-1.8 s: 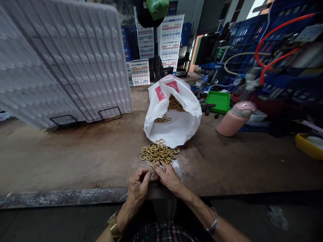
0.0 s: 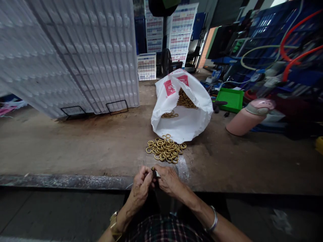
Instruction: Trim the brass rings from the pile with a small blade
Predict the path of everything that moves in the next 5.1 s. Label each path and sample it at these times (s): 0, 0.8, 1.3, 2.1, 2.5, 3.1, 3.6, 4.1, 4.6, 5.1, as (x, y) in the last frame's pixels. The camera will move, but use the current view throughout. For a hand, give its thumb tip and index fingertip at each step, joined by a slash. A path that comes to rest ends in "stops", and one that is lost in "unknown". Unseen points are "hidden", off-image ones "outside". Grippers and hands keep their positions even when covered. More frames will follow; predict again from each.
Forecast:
small blade with white handle: (156, 173) (153, 162) (166, 161) (166, 160) (166, 160) (157, 168) (145, 155) (155, 159) (157, 160) (159, 159)
brass ring: (153, 173) (142, 176) hidden hidden hidden hidden hidden hidden hidden hidden
brass ring: hidden hidden (157, 161) (158, 164) (157, 165) (153, 169) (137, 175) hidden hidden hidden
left hand: (153, 171)/(152, 177) (143, 173)/(144, 172) (151, 164)/(151, 163) (159, 163)/(159, 170) (156, 164)/(157, 171) (152, 166)/(152, 175) (137, 169)/(139, 172) (142, 162)/(142, 160) (150, 163)/(149, 169) (149, 164)/(151, 171)
right hand: (159, 178)/(153, 176) (161, 163)/(157, 160) (161, 160)/(161, 163) (159, 159)/(162, 166) (160, 159)/(159, 165) (161, 171)/(156, 168) (151, 156)/(148, 152) (152, 160)/(151, 162) stops

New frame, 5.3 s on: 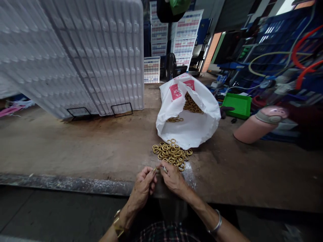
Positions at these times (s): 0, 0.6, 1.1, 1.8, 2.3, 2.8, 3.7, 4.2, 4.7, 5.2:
small blade with white handle: (165, 169) (159, 169) (166, 147) (164, 164) (162, 165) (162, 165) (157, 167) (152, 149) (152, 156) (157, 163)
brass ring: hidden hidden hidden (155, 165) (154, 170) (154, 171) (152, 178) hidden hidden hidden
brass ring: hidden hidden hidden hidden hidden hidden hidden hidden (149, 157) (147, 167)
handful of brass rings: hidden hidden (146, 187) hidden hidden hidden hidden (140, 189) (138, 180) hidden
left hand: (154, 170)/(155, 176) (156, 176)/(154, 184) (150, 173)/(152, 174) (153, 163)/(154, 165) (155, 168)/(155, 174) (155, 171)/(154, 176) (152, 175)/(151, 184) (144, 175)/(145, 174) (141, 166)/(141, 169) (146, 165)/(147, 170)
right hand: (161, 169)/(159, 172) (165, 175)/(160, 171) (170, 150)/(167, 145) (158, 163)/(157, 165) (156, 165)/(157, 170) (157, 165)/(155, 170) (163, 173)/(157, 170) (157, 150)/(156, 150) (156, 159)/(151, 155) (150, 162)/(151, 169)

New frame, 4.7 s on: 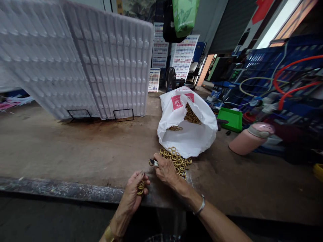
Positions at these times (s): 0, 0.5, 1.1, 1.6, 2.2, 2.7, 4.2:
small blade with white handle: (154, 163) (160, 170) (161, 171) (162, 172) (156, 182) (159, 175) (158, 181)
brass ring: (151, 163) (150, 174) (153, 177) (153, 178) (153, 182) (153, 181) (151, 180)
left hand: (144, 173)/(143, 175) (149, 172)/(149, 177) (153, 174)/(153, 179) (154, 177)/(154, 183) (153, 178)/(153, 184) (153, 180)/(152, 187) (150, 180)/(150, 187)
right hand: (158, 166)/(153, 162) (153, 169)/(154, 176) (155, 171)/(155, 177) (156, 172)/(155, 177) (160, 187)/(153, 185) (159, 177)/(156, 180) (156, 181)/(154, 184)

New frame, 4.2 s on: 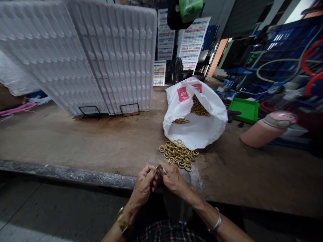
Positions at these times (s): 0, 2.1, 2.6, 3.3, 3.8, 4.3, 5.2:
small blade with white handle: (164, 170) (164, 157) (176, 168) (185, 170) (184, 171) (181, 174) (172, 167)
brass ring: hidden (159, 158) (167, 174) (176, 173) (175, 174) (172, 174) (169, 176)
right hand: (162, 170)/(159, 173) (164, 159)/(158, 155) (172, 170)/(166, 168) (177, 170)/(176, 174) (177, 169)/(176, 175) (177, 173)/(172, 174) (179, 172)/(172, 167)

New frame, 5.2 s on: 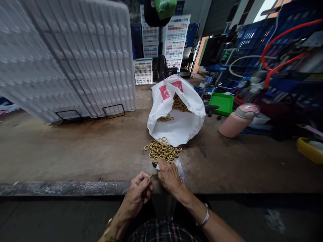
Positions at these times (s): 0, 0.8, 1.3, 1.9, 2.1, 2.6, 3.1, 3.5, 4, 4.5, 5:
brass ring: hidden hidden (154, 161) (150, 167) (150, 166) (151, 168) (152, 171) (151, 172) (145, 175) hidden hidden
handful of brass rings: hidden (139, 185) (142, 181) hidden hidden hidden hidden hidden (141, 185) (139, 182) (144, 181)
left hand: (149, 177)/(149, 185) (141, 170)/(143, 174) (146, 167)/(145, 173) (149, 165)/(149, 168) (151, 167)/(151, 170) (151, 168)/(151, 172) (151, 167)/(150, 173) (153, 171)/(151, 179) (145, 170)/(146, 175) (143, 169)/(144, 170) (147, 165)/(148, 169)
right hand: (163, 171)/(156, 166) (161, 165)/(155, 160) (160, 162)/(155, 159) (152, 163)/(154, 170) (151, 162)/(155, 170) (152, 162)/(154, 170) (158, 173)/(153, 173) (160, 173)/(154, 169) (158, 164)/(156, 162) (158, 166)/(154, 162) (153, 166)/(150, 166)

